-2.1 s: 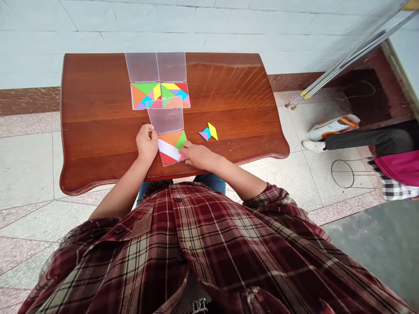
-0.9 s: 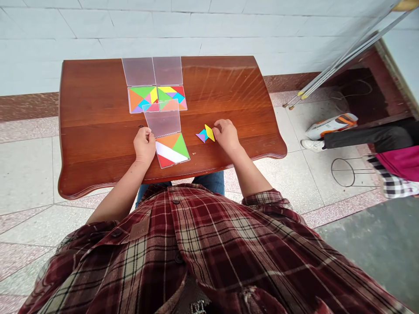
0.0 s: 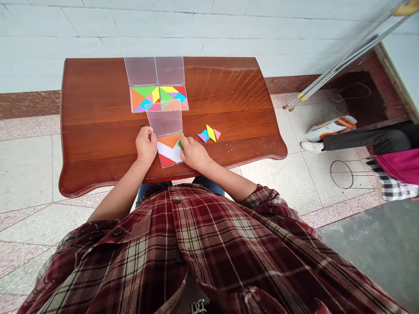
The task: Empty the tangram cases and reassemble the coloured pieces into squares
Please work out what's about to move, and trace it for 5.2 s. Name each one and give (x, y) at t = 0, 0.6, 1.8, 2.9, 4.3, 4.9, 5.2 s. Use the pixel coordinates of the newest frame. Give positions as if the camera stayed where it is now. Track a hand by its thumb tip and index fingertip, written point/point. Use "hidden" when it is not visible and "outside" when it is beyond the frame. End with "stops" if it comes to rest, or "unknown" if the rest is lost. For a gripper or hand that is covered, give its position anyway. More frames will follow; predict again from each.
large green triangle: (181, 144) (211, 127) (226, 136) stops
large orange triangle: (170, 140) (170, 140) (169, 142) (219, 126) (223, 126) stops
right hand: (183, 150)/(181, 138) (214, 132)/(213, 122) (174, 147)/(175, 141) (224, 125)/(221, 122) (173, 160)/(173, 152) (164, 168)/(169, 157) (165, 168)/(168, 156)

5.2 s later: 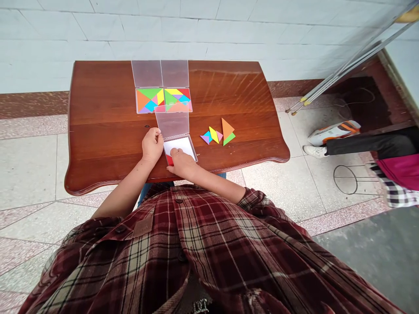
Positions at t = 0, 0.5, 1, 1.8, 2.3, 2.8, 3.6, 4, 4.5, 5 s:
medium red triangle: (170, 160) (170, 161) (177, 157) (182, 152) (178, 154) (175, 147) (171, 146) stops
right hand: (167, 168)/(171, 156) (172, 161)/(174, 163) (177, 159)/(179, 160) (183, 153)/(182, 144) (180, 151)/(183, 147) (179, 145)/(181, 142) (200, 139)/(201, 136) (234, 130)/(238, 127) (223, 132)/(229, 126) (228, 124)/(229, 125)

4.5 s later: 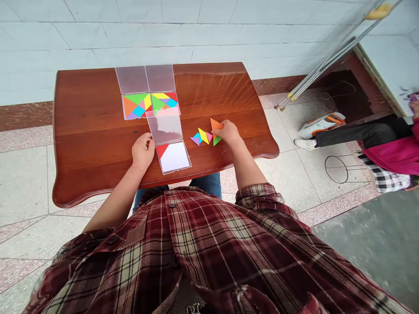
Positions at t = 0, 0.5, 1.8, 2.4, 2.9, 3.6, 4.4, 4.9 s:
large orange triangle: (215, 126) (214, 124) (175, 152) (179, 156) (175, 159) stops
right hand: (213, 133)/(219, 127) (217, 124)/(219, 126) (183, 150)/(181, 154) (185, 155)/(180, 155) (179, 152)/(174, 157) (176, 151)/(172, 155) (178, 150)/(178, 155) (177, 152)/(175, 157)

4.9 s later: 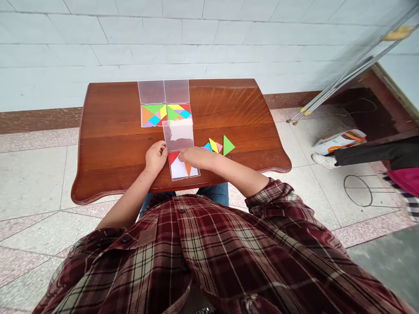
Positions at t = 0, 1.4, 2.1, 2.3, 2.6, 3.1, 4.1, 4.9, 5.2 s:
large green triangle: (228, 146) (228, 146) (228, 146) (228, 146) (229, 144) (235, 144) (184, 171) stops
large orange triangle: (188, 167) (197, 168) (195, 159) stops
left hand: (164, 150)/(167, 149) (165, 149)/(167, 147) (165, 149)/(167, 147) (165, 148)/(166, 146) (164, 149)/(165, 144) (182, 162)/(184, 164) (167, 159)/(169, 160) stops
right hand: (187, 159)/(186, 164) (192, 161)/(188, 167) (205, 151)/(200, 152) (227, 143)/(230, 139) (225, 150)/(233, 142) (232, 141)/(240, 144) (186, 165)/(184, 169) (186, 175)/(181, 165) (184, 177)/(181, 166)

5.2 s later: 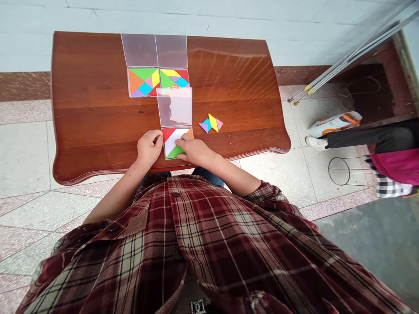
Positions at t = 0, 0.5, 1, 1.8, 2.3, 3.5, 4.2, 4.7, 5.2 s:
left hand: (160, 138)/(163, 139) (162, 139)/(165, 141) (162, 140)/(165, 142) (163, 140)/(165, 142) (162, 140)/(165, 142) (182, 148)/(185, 144) (152, 133)/(155, 132) stops
right hand: (179, 157)/(176, 146) (178, 155)/(177, 144) (178, 153)/(176, 145) (179, 150)/(176, 147) (178, 152)/(174, 149) (224, 128)/(217, 127) (209, 126)/(208, 116) (214, 125)/(211, 116) (217, 122)/(213, 119)

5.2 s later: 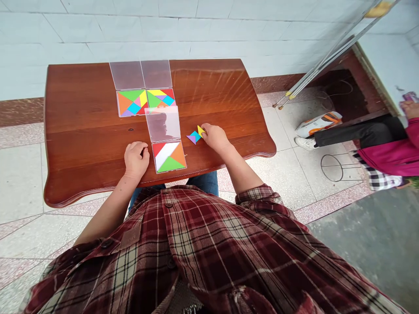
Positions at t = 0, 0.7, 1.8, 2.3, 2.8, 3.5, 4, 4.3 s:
yellow parallelogram: (201, 132) (193, 140) (161, 160) (160, 161) stops
right hand: (205, 133)/(201, 131) (193, 140)/(190, 139) (161, 158)/(160, 150) (163, 156)/(161, 153) (168, 155)/(163, 150) (163, 165)/(159, 156) (165, 162)/(159, 156) (164, 164)/(158, 159)

